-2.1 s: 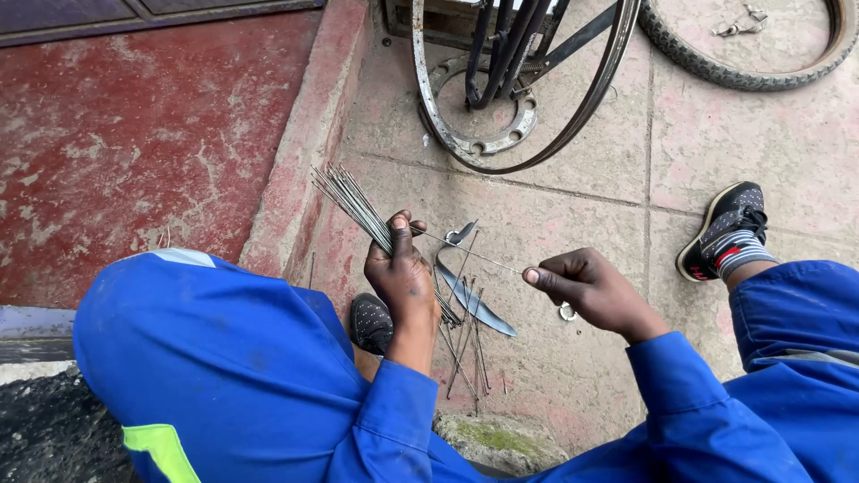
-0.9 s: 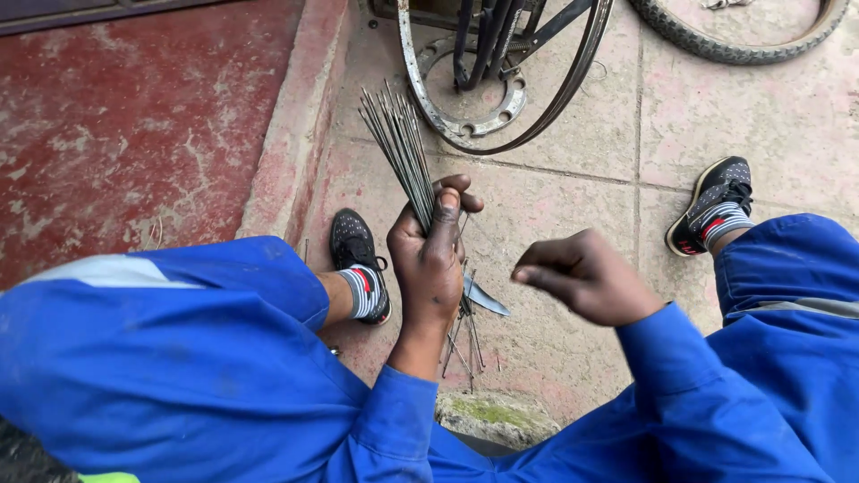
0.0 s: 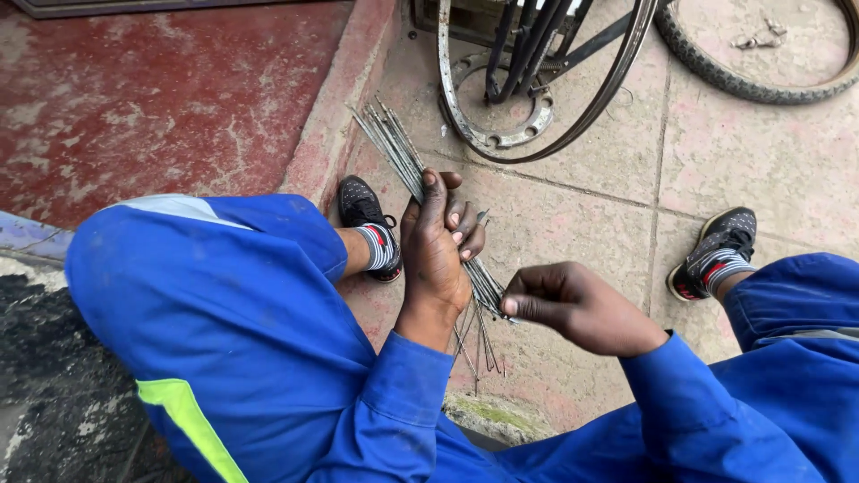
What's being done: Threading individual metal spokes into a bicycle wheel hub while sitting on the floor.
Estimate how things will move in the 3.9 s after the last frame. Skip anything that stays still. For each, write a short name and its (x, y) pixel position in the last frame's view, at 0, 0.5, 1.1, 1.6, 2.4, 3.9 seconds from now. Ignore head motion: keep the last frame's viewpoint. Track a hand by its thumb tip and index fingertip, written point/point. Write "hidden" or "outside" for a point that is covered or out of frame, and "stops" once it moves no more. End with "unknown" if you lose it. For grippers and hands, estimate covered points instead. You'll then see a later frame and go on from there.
bundle of metal spokes: (432, 209) (383, 223) (366, 219) (452, 234) (500, 243) (514, 248)
single metal spoke: hidden hidden hidden (481, 241) (528, 256) (546, 253)
left hand: (425, 171)/(455, 181) (371, 195)/(411, 201) (375, 185)/(387, 178) (479, 203)/(488, 196) (541, 234)/(536, 232) (557, 256)/(547, 250)
right hand: (503, 305)/(515, 327) (527, 344)/(536, 359) (607, 294)/(605, 292) (537, 307)/(524, 313) (588, 224)/(568, 214) (589, 228)/(581, 220)

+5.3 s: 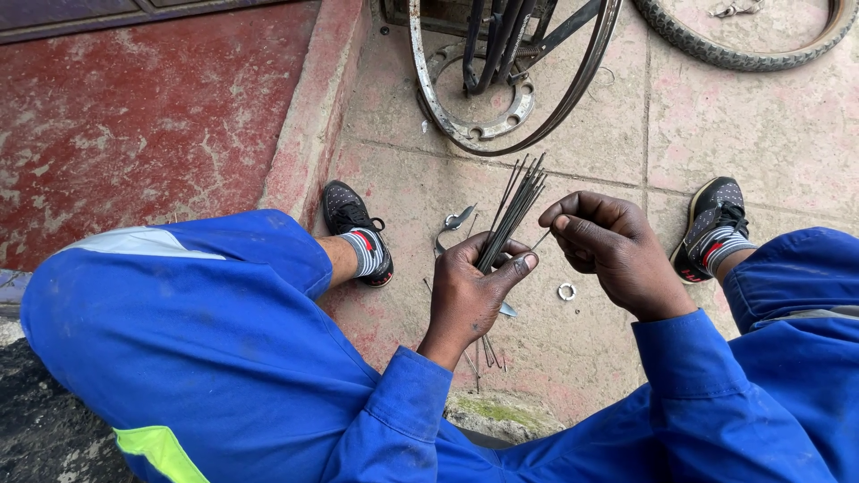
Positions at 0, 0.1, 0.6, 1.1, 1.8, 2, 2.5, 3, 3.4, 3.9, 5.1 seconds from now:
right hand: (560, 222)/(550, 222) (561, 224)/(550, 225) (557, 224)/(552, 230) (568, 206)/(548, 214) (557, 221)/(558, 223) (552, 218)/(563, 232) (550, 220)/(562, 236) (545, 225)/(559, 246) (549, 227)/(562, 240) (549, 204)/(561, 253) (531, 223)/(548, 247)

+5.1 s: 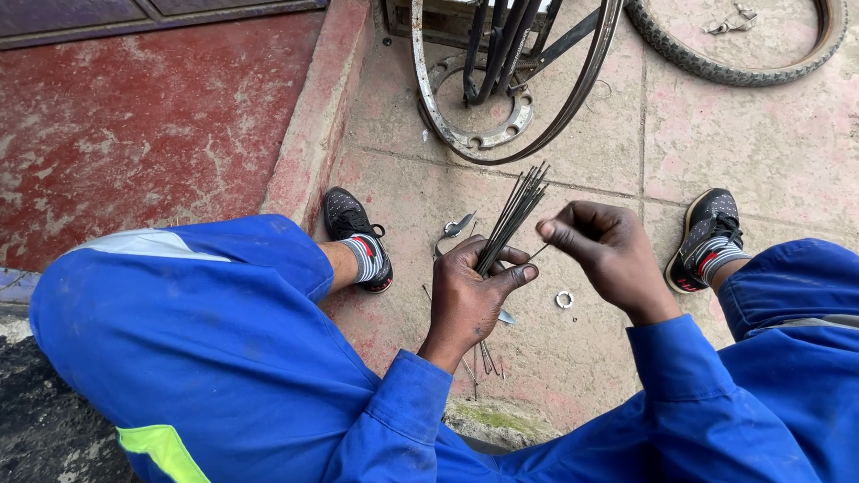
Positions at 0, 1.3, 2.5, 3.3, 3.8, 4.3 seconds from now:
right hand: (533, 225)/(550, 249) (545, 223)/(562, 267) (547, 223)/(557, 261) (544, 220)/(556, 265) (538, 228)/(548, 256) (553, 211)/(557, 259)

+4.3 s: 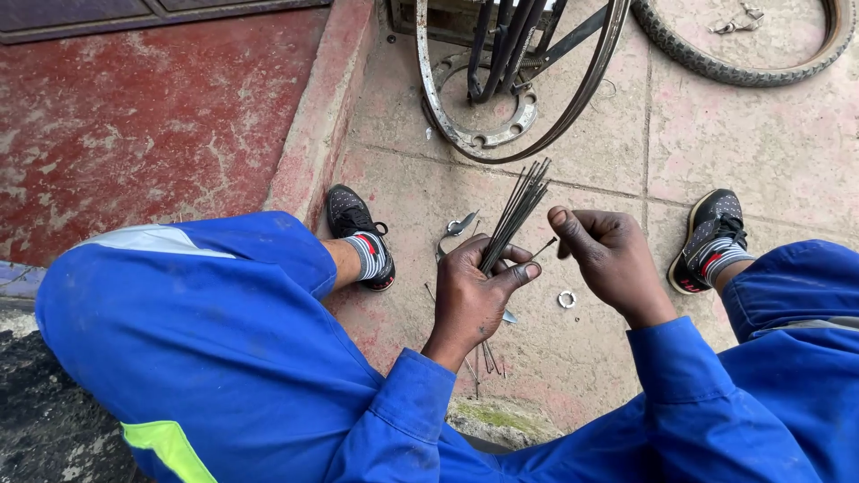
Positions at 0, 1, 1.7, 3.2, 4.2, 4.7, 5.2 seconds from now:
bundle of metal spokes: (493, 254) (460, 239) (449, 237) (445, 234) (444, 218) (457, 234) (498, 250)
left hand: (531, 267)/(523, 257) (485, 224)/(487, 237) (474, 224)/(478, 236) (470, 208)/(481, 216) (462, 210)/(476, 218) (466, 225)/(489, 244) (515, 243)/(521, 278)
right hand: (555, 211)/(559, 259) (559, 220)/(544, 237) (521, 255)/(516, 270) (508, 242)/(499, 249) (467, 251)/(476, 259) (486, 176)/(480, 183) (560, 201)/(554, 206)

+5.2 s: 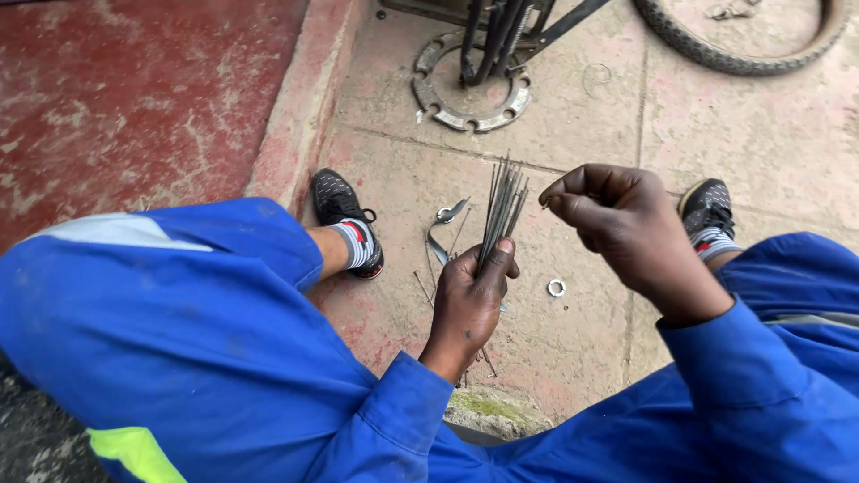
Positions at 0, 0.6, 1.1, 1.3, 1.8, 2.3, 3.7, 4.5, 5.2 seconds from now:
small spoke nipple: (544, 207) (545, 202) (543, 224) (554, 212) (551, 220) (551, 224) (547, 222) (543, 234) (546, 230)
left hand: (507, 245)/(513, 282) (513, 259)/(526, 285) (503, 245)/(513, 264) (510, 254)/(515, 256) (512, 253)/(517, 265) stops
right hand: (556, 201)/(549, 206) (553, 204)/(546, 199) (546, 231)/(541, 228) (563, 215)/(557, 203) (561, 225)/(552, 213) (563, 229)/(551, 219) (540, 212)/(575, 242) (539, 226)/(546, 234) (529, 220)/(552, 250)

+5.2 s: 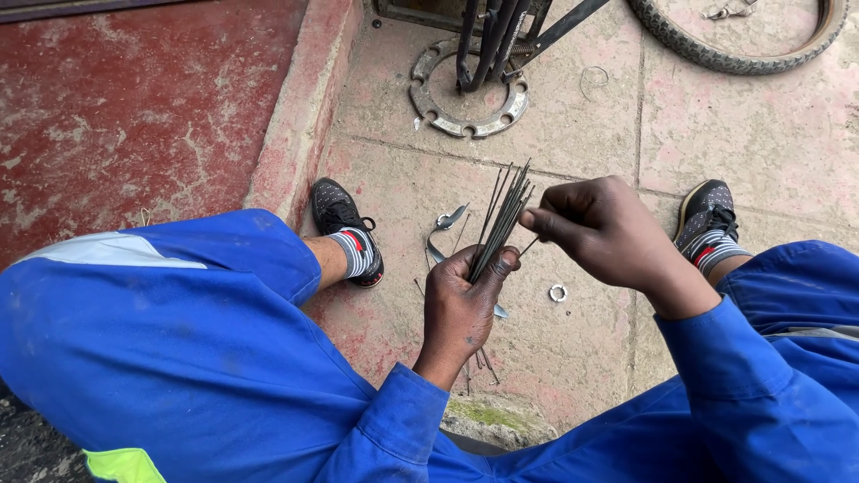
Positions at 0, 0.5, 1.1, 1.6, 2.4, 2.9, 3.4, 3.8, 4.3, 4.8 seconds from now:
bundle of metal spokes: (487, 254) (486, 252) (486, 250) (486, 251) (485, 250) (487, 249) (487, 250) (466, 250) (366, 239) (451, 258)
single metal spoke: (517, 258) (516, 253) (515, 253) (515, 254) (516, 252) (516, 252) (514, 254) (495, 264) (569, 228) (500, 353)
left hand: (515, 254)/(514, 271) (513, 250)/(514, 268) (512, 249)/(513, 267) (513, 251)/(512, 268) (512, 252)/(512, 269) (515, 248)/(517, 265) (514, 247)/(514, 263) (490, 228)/(503, 249) (378, 226)/(400, 223) (456, 233)/(482, 230)
right hand: (526, 219)/(548, 249) (531, 206)/(556, 238) (527, 216)/(549, 246) (525, 216)/(550, 248) (518, 211)/(550, 249) (520, 212)/(549, 251) (517, 225)/(545, 259) (518, 220)/(533, 243) (639, 165)/(646, 172) (490, 311)/(506, 308)

